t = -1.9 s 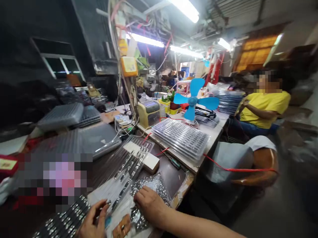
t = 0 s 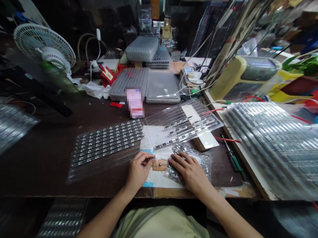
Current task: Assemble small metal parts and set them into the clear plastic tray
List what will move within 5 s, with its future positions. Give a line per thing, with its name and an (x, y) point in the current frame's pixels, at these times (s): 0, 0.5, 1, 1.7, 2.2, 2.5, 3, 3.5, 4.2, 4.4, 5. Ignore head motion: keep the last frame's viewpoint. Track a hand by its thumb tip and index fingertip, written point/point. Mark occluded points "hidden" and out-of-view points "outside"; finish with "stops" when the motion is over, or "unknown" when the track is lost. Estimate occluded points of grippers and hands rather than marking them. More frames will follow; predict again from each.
small black and silver metal part: (150, 159) (164, 165) (166, 166) (136, 143) hidden hidden hidden hidden hidden hidden hidden
small black and silver metal part: (160, 146) (160, 146) (160, 146) (160, 146) (160, 146) (148, 150) (155, 164) (157, 166) (150, 158) stops
left hand: (152, 158)/(154, 157) (166, 165)/(168, 162) (167, 166)/(170, 165) (140, 142)/(143, 140) (160, 147)/(158, 147) (151, 150)/(152, 147) (158, 165)/(160, 163) (160, 165)/(162, 164) (153, 158)/(155, 156) stops
right hand: (176, 166)/(168, 160) (178, 161)/(175, 160) (181, 161)/(177, 161) (158, 164)/(156, 164) (182, 167)/(176, 163) (177, 161)/(175, 160) (178, 160)/(175, 158) (179, 161)/(175, 159) (171, 162)/(168, 161) (158, 165)/(159, 165) (177, 165)/(172, 161)

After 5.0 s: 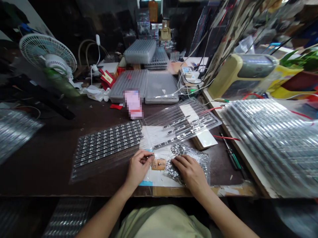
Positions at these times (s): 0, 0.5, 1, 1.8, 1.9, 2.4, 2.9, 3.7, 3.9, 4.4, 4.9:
small black and silver metal part: (149, 157) (165, 164) (164, 164) hidden hidden hidden hidden hidden hidden hidden hidden
small black and silver metal part: (158, 146) (158, 146) (158, 146) (157, 147) (157, 147) (149, 149) (156, 164) (160, 164) (158, 164) (148, 157) (165, 163)
left hand: (153, 156)/(155, 155) (166, 164)/(168, 161) (162, 160)/(164, 159) (156, 144)/(155, 144) (159, 144)/(157, 146) (150, 149)/(153, 146) (157, 164)/(160, 162) (159, 164)/(163, 162) (157, 162)/(160, 161) (151, 156)/(153, 155) (165, 163)/(167, 161)
right hand: (177, 164)/(171, 160) (179, 160)/(175, 160) (178, 160)/(174, 159) (159, 164)/(156, 162) (163, 163)/(159, 159) (177, 163)/(174, 161) (177, 158)/(175, 160) (168, 159)/(168, 161) (163, 161)/(164, 163) (173, 164)/(166, 158) (178, 161)/(174, 159)

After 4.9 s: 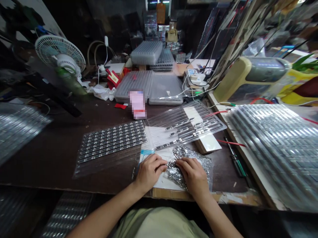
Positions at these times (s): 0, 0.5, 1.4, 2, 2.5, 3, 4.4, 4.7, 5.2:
small black and silver metal part: (165, 165) (166, 166) (138, 158) (120, 153) (120, 153) (120, 153) (120, 153) (120, 153) hidden
small black and silver metal part: (161, 147) (161, 147) (158, 148) (149, 161) (158, 166) (157, 165) (168, 165) (171, 164) (120, 151)
left hand: (166, 165)/(168, 163) (167, 167)/(169, 165) (160, 147)/(159, 148) (152, 161)/(155, 159) (160, 165)/(163, 163) (158, 163)/(161, 162) (166, 167)/(168, 165) (165, 165)/(168, 164) (125, 151)/(127, 148)
right hand: (179, 163)/(175, 162) (180, 163)/(176, 160) (160, 165)/(157, 163) (178, 165)/(174, 163) (181, 163)/(177, 163) (172, 164)/(172, 165) (182, 164)/(178, 164) (182, 164)/(178, 161) (166, 166)/(162, 165)

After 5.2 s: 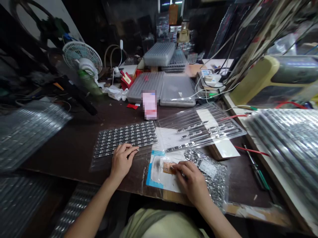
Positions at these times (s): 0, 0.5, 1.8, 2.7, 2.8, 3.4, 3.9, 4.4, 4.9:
small black and silver metal part: (132, 151) (126, 152) (126, 154) (126, 154) (126, 154) (126, 154) (126, 154) hidden hidden
small black and silver metal part: hidden hidden (168, 168) (163, 162) (164, 161) (177, 170) (178, 170) (129, 153) hidden
left hand: (136, 150)/(138, 148) (133, 149)/(135, 146) (171, 168)/(174, 165) (167, 162)/(169, 161) (167, 161)/(169, 161) (178, 169)/(181, 167) (177, 169)/(180, 169) (135, 150)/(137, 148) (169, 148)/(169, 149)
right hand: (178, 169)/(173, 168) (172, 167)/(169, 167) (193, 167)/(189, 167) (178, 169)/(173, 162) (188, 172)/(179, 163) (192, 169)/(188, 166) (188, 167)/(187, 164) (190, 168)/(188, 167) (171, 167)/(170, 166)

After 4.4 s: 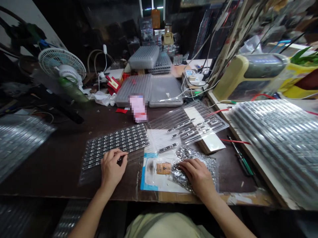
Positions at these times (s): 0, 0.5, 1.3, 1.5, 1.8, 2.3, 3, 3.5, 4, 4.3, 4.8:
small black and silver metal part: hidden (160, 151) (159, 167) (162, 168) (162, 169) (153, 162) (170, 169) (176, 166) (123, 159) (125, 158) hidden
left hand: (127, 155)/(128, 153) (160, 149)/(160, 150) (161, 167)/(165, 165) (164, 168)/(166, 166) (165, 168)/(167, 166) (157, 161)/(159, 160) (171, 169)/(173, 166) (170, 168)/(172, 167) (128, 155)/(130, 153) (132, 155)/(130, 152) (163, 150)/(162, 150)
right hand: (182, 166)/(180, 165) (163, 167)/(163, 167) (184, 165)/(180, 165) (187, 164)/(182, 163) (186, 165)/(181, 164) (164, 167)/(161, 166) (184, 166)/(181, 166) (185, 167)/(181, 166) (164, 168)/(162, 168) (164, 168)/(162, 168) (180, 168)/(172, 160)

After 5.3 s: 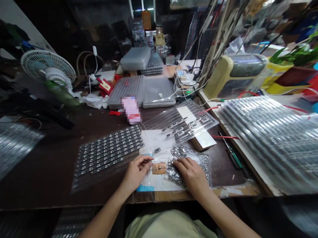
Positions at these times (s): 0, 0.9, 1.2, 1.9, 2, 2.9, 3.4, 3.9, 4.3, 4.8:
small black and silver metal part: (147, 163) (158, 168) (152, 164) (157, 164) (162, 167) (135, 155) (121, 157) hidden hidden hidden
small black and silver metal part: hidden hidden hidden hidden (155, 146) (155, 146) (155, 146) (151, 147) (148, 163) (157, 168)
left hand: (151, 162)/(153, 159) (159, 167)/(161, 166) (154, 163)/(156, 162) (160, 164)/(162, 162) (163, 166)/(166, 164) (140, 154)/(141, 152) (128, 153)/(130, 151) (150, 146)/(151, 146) (152, 163)/(154, 160) (159, 168)/(162, 165)
right hand: (178, 165)/(173, 163) (170, 165)/(169, 167) (157, 167)/(156, 166) (177, 166)/(173, 163) (177, 165)/(173, 163) (164, 167)/(165, 169) (162, 167)/(159, 163) (180, 167)/(175, 166) (177, 162)/(174, 162) (177, 164)/(174, 165)

